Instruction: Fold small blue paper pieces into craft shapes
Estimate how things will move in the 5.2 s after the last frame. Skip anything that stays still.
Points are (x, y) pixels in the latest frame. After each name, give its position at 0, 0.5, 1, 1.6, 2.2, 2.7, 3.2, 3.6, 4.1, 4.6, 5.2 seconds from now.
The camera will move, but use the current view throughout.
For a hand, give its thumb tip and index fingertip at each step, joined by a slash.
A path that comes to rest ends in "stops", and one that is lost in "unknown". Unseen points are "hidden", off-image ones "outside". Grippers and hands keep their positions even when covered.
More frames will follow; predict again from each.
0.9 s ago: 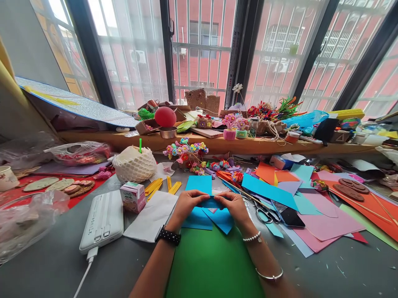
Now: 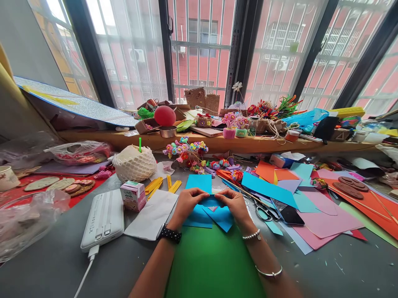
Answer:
left hand: (209, 194)/(209, 197) (209, 193)/(206, 198) (209, 193)/(208, 196) (212, 196)/(212, 200) (210, 194)/(210, 199) (212, 196)/(210, 200) (208, 191)/(207, 195) (207, 189)/(204, 187) (211, 193)/(206, 186) (213, 199)/(211, 197) (209, 194)/(209, 192)
right hand: (215, 195)/(217, 197) (217, 194)/(218, 196) (219, 193)/(221, 197) (215, 196)/(215, 197) (215, 196)/(215, 196) (216, 196)/(216, 197) (219, 191)/(220, 196) (215, 195)/(217, 200) (214, 196)/(215, 202) (219, 192)/(219, 188) (218, 194)/(217, 192)

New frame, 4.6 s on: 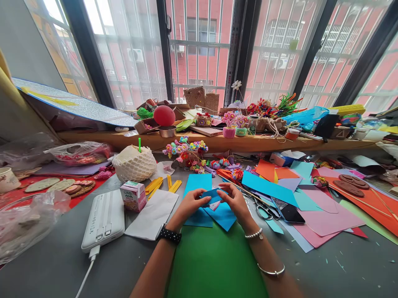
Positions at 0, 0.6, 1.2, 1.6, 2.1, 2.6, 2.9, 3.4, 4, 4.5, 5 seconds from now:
left hand: (214, 198)/(211, 196) (210, 193)/(209, 192) (208, 188)/(208, 194) (209, 193)/(207, 191) (211, 197)/(210, 194) (211, 197)/(210, 196) (213, 198)/(210, 195) (213, 198)/(210, 195) (210, 192)/(202, 184) (212, 194)/(206, 186) (217, 200)/(210, 189)
right hand: (219, 192)/(219, 187) (219, 193)/(217, 191) (220, 193)/(216, 190) (218, 196)/(214, 191) (216, 195)/(215, 197) (215, 196)/(215, 196) (217, 193)/(216, 196) (217, 191)/(217, 197) (211, 198)/(213, 203) (212, 198)/(214, 205) (215, 194)/(217, 199)

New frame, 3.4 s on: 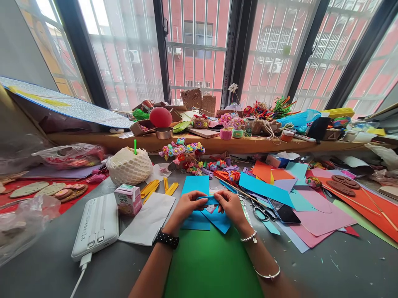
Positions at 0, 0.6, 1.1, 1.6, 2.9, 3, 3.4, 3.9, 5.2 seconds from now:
left hand: (210, 200)/(207, 197) (207, 194)/(199, 186) (209, 196)/(203, 188) (214, 202)/(207, 191) (217, 209)/(211, 196) (216, 205)/(210, 194) (207, 197)/(200, 188) (207, 198)/(199, 188) (206, 202)/(210, 198)
right hand: (214, 193)/(214, 199) (208, 200)/(211, 205) (209, 200)/(211, 208) (212, 196)/(214, 201) (217, 191)/(218, 196) (219, 190)/(220, 195) (218, 193)/(218, 190) (217, 195)/(218, 194) (213, 198)/(211, 198)

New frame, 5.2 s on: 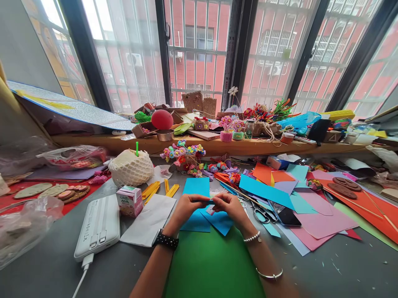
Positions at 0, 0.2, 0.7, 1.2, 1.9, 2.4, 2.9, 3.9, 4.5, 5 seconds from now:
left hand: (206, 204)/(210, 200) (209, 206)/(210, 200) (209, 203)/(206, 200) (207, 197)/(204, 195) (206, 199)/(207, 197) (206, 198)/(205, 199) (207, 199)/(205, 198) (206, 195)/(201, 198) (205, 195)/(199, 197) (204, 194)/(199, 188)
right hand: (214, 200)/(212, 200) (213, 201)/(212, 199) (211, 203)/(211, 197) (213, 201)/(211, 198) (213, 201)/(212, 198) (214, 200)/(213, 199) (214, 200)/(213, 198) (217, 194)/(218, 195) (218, 195)/(219, 192) (220, 197)/(219, 191)

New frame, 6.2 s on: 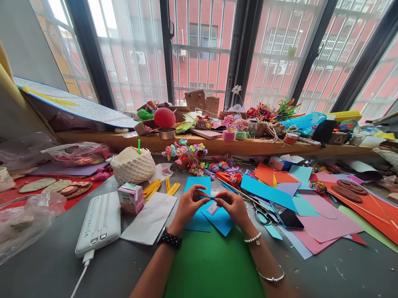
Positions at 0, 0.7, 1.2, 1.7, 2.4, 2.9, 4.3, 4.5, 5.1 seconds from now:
small blue paper folded into a narrow strip: (211, 197) (212, 200) (211, 200) (216, 189) (227, 187) stops
small blue paper rectangle: (220, 219) (220, 219) (220, 219) (220, 219) (221, 217) (206, 201) (211, 199) (216, 208) (214, 208)
small pink patterned ruler: (213, 208) (213, 208) (213, 208) (213, 208) (216, 203) (233, 216) stops
left hand: (210, 199)/(205, 190) (210, 200)/(206, 192) (208, 199)/(205, 192) (202, 193)/(201, 190) (212, 214)/(208, 204) (198, 186)/(196, 190) (208, 193)/(208, 204) (213, 202)/(211, 211) (213, 201)/(205, 206)
right hand: (216, 200)/(216, 198) (214, 201)/(215, 203) (218, 198)/(218, 199) (224, 186)/(225, 190) (228, 191)/(227, 186) (218, 195)/(219, 194) (228, 193)/(217, 185) (221, 192)/(214, 194) (216, 196)/(215, 197)

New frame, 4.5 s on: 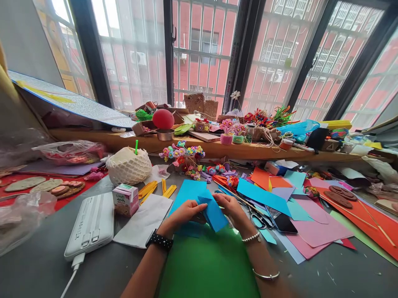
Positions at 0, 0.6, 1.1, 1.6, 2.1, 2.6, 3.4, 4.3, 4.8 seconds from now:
small blue paper rectangle: (213, 211) (211, 211) (214, 212) (217, 213) (216, 211) (213, 205) (209, 216) (209, 219) (205, 214)
left hand: (209, 204)/(207, 214) (210, 204)/(201, 208) (210, 206)/(210, 206) (213, 206)/(213, 206) (212, 203)/(210, 207) (209, 200)/(204, 204) (208, 205)/(205, 209) (208, 209)/(208, 213) (205, 204)/(204, 209)
right hand: (217, 195)/(211, 197) (213, 199)/(211, 199) (216, 197)/(214, 200) (217, 194)/(217, 201) (218, 193)/(217, 201) (215, 197)/(216, 201) (210, 208)/(210, 212) (214, 210)/(212, 214) (223, 199)/(221, 201)

